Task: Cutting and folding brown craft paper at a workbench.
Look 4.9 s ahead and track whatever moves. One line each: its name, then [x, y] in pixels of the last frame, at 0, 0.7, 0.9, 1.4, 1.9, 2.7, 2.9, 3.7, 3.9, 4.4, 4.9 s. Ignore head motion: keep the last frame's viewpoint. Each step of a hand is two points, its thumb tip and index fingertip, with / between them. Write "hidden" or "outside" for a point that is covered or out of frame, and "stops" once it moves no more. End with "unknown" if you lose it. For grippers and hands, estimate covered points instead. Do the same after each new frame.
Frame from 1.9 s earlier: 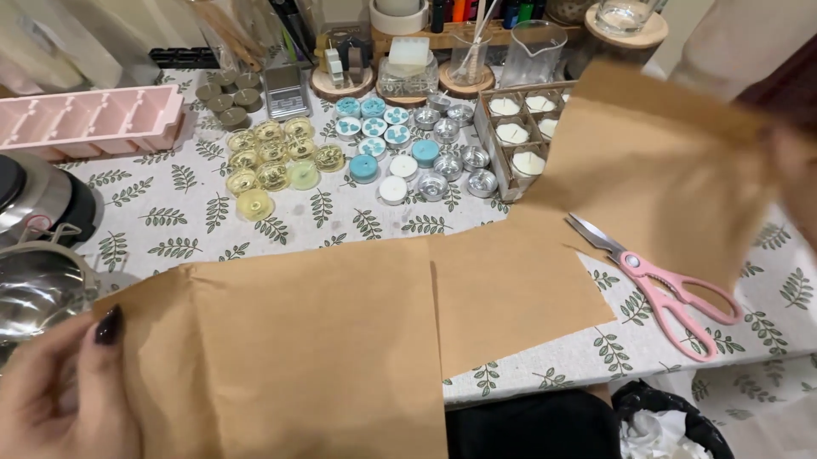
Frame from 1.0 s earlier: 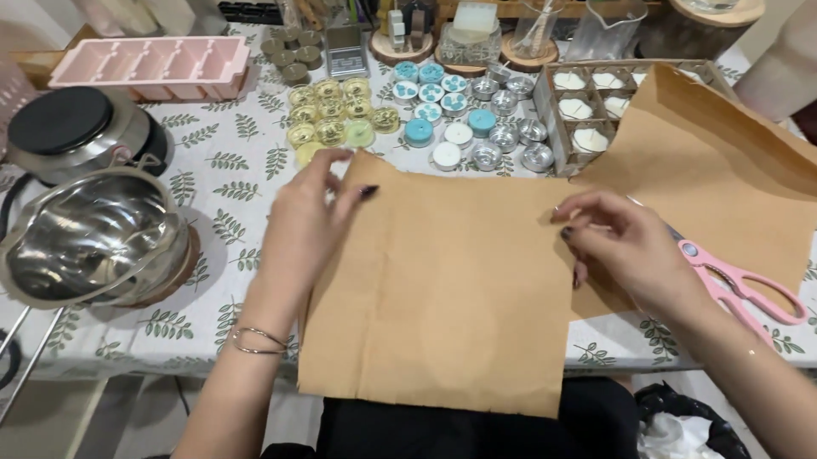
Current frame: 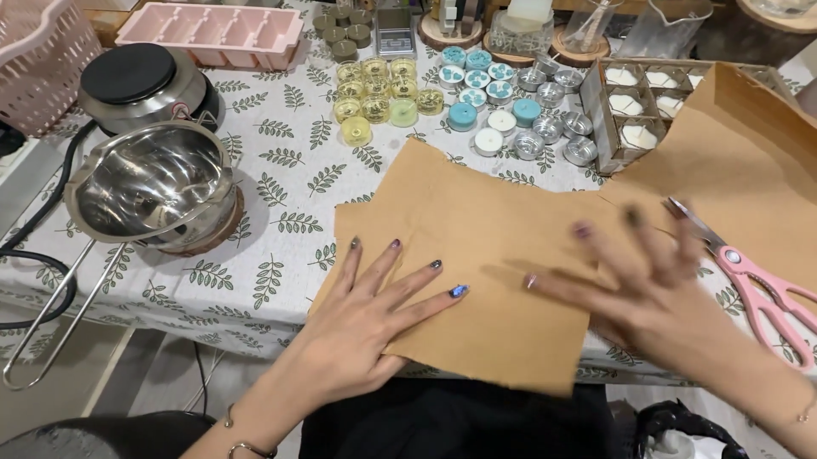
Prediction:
square brown paper sheet: [470, 270] [466, 240] [461, 239] [459, 233] [456, 228] [471, 229] [471, 235] [474, 234] [475, 230] [460, 231] [460, 229]
left hand: [392, 354]/[456, 290] [375, 282]/[359, 270] [365, 276]/[350, 257] [446, 260]/[453, 221] [459, 262]/[459, 217] [440, 275]/[451, 226] [424, 280]/[439, 235] [380, 286]/[392, 233] [377, 284]/[393, 231] [513, 342]/[500, 275] [473, 336]/[471, 268]
right hand: [571, 288]/[535, 267] [523, 223]/[524, 239] [511, 217]/[523, 239] [506, 215]/[533, 234] [495, 236]/[497, 200] [523, 321]/[516, 251] [545, 318]/[540, 248] [590, 313]/[604, 245] [592, 314]/[601, 243] [540, 314]/[534, 254] [535, 316]/[535, 256]

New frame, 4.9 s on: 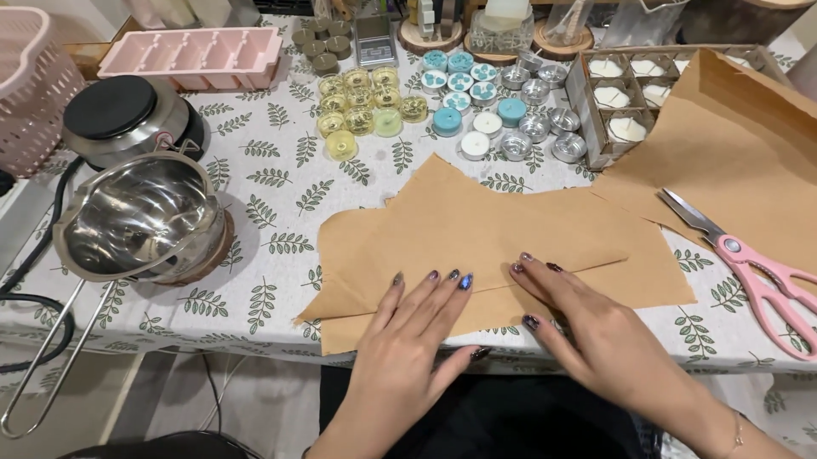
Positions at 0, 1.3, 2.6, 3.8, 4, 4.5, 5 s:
square brown paper sheet: [449, 242] [502, 295] [424, 282] [426, 285] [413, 282] [418, 277] [431, 282]
left hand: [472, 350]/[463, 282] [462, 355]/[493, 325] [405, 349]/[359, 298] [423, 327]/[386, 264] [427, 329]/[384, 265] [433, 334]/[379, 258] [434, 354]/[381, 253]
right hand: [533, 324]/[529, 263] [631, 342]/[605, 304] [438, 280]/[475, 272] [443, 287]/[463, 270] [437, 300]/[432, 264] [445, 328]/[413, 271] [471, 275]/[450, 219]

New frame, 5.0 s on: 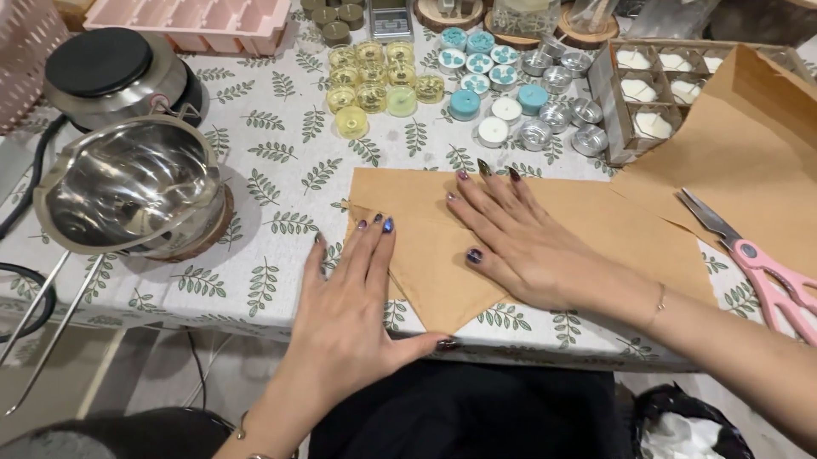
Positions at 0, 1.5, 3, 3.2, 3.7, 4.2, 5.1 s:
square brown paper sheet: [434, 261] [421, 270] [505, 274] [514, 272] [490, 259] [445, 272] [466, 283]
left hand: [434, 336]/[384, 229] [417, 329]/[430, 309] [341, 242]/[324, 184] [455, 338]/[463, 219] [470, 354]/[453, 266] [344, 312]/[330, 316] [420, 339]/[447, 285]
right hand: [475, 257]/[456, 197] [518, 284]/[485, 254] [613, 299]/[612, 301] [573, 331]/[565, 341] [569, 370]/[549, 346] [578, 366]/[563, 335] [601, 372]/[557, 342]

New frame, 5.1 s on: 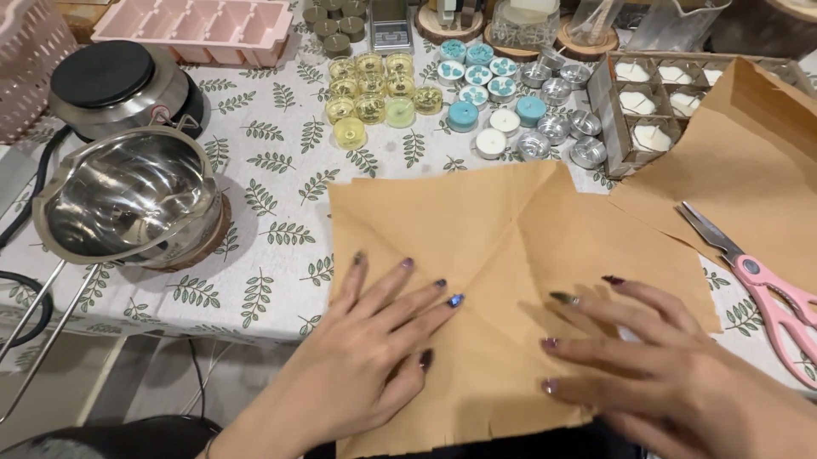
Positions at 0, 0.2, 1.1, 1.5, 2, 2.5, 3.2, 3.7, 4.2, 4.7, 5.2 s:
square brown paper sheet: [462, 303] [472, 305] [460, 245] [457, 249] [454, 252] stops
left hand: [414, 360]/[442, 305] [431, 369]/[449, 302] [340, 287]/[363, 272] [372, 270]/[352, 280] [412, 268]/[391, 220] [464, 284]/[447, 227] [452, 293]/[442, 241] [475, 379]/[447, 306] [478, 396]/[453, 308] [476, 386]/[466, 313] [478, 382]/[472, 315]
right hand: [599, 399]/[553, 368] [620, 427]/[534, 339] [572, 252]/[577, 261] [538, 226]/[545, 242] [533, 236]/[540, 243] [501, 249]/[503, 214] [465, 296]/[461, 217] [479, 319]/[461, 270] [503, 365]/[502, 278] [534, 346]/[552, 263] [526, 360]/[513, 286]

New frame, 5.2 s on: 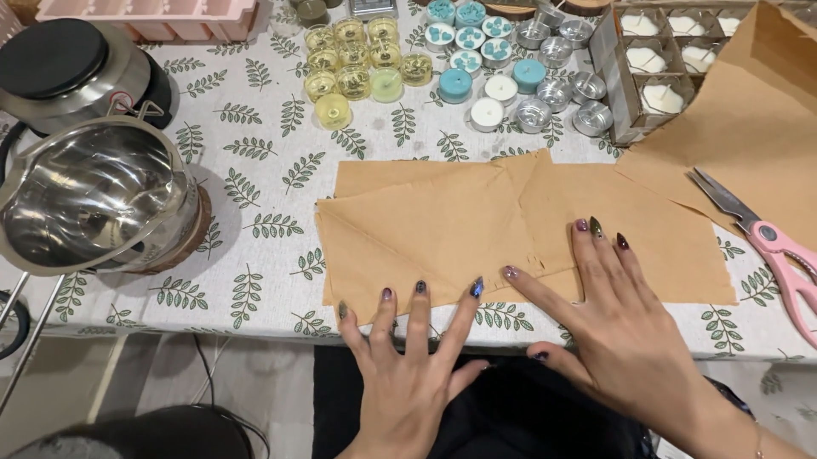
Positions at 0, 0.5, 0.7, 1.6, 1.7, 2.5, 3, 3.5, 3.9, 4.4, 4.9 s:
square brown paper sheet: [449, 236] [448, 237] [452, 236] [469, 233] [473, 222] [492, 193] [405, 253] [439, 222] [506, 280] [505, 263] [508, 278]
left hand: [479, 365]/[471, 298] [485, 360]/[435, 284] [474, 357]/[421, 286] [444, 375]/[375, 287] [443, 374]/[373, 287] [387, 295]/[384, 262] [272, 231]/[311, 210] [280, 244]/[314, 204] [339, 337]/[386, 297] [367, 372]/[426, 288] [404, 385]/[483, 324]
right hand: [530, 343]/[514, 267] [552, 325]/[562, 239] [558, 319]/[581, 229] [599, 258]/[600, 211] [608, 244]/[603, 205] [452, 356]/[442, 321] [561, 256]/[550, 203] [534, 342]/[477, 302] [662, 362]/[574, 341] [630, 268]/[617, 272] [651, 341]/[587, 325]

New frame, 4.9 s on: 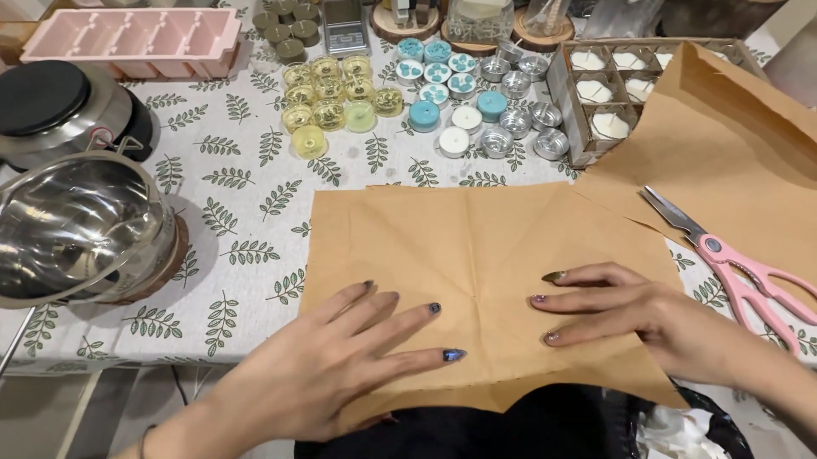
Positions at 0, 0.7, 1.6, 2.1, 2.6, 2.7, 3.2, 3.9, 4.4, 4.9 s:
square brown paper sheet: [475, 300] [469, 260] [474, 253] [474, 252] [475, 253] [475, 252] [475, 248] [481, 252] [482, 261] [500, 247]
left hand: [378, 410]/[449, 344] [391, 334]/[399, 304] [397, 271]/[361, 299] [457, 274]/[454, 217] [474, 283]/[470, 229] [474, 282]/[468, 227] [472, 280]/[464, 228] [461, 300]/[458, 234] [397, 256]/[411, 223] [425, 276]/[425, 269]
right hand: [613, 353]/[552, 341] [597, 287]/[593, 297] [566, 224]/[563, 243] [555, 221]/[564, 243] [555, 219]/[568, 241] [558, 217]/[570, 242] [507, 251]/[508, 216] [539, 284]/[533, 209] [591, 270]/[621, 229] [592, 248]/[581, 221]

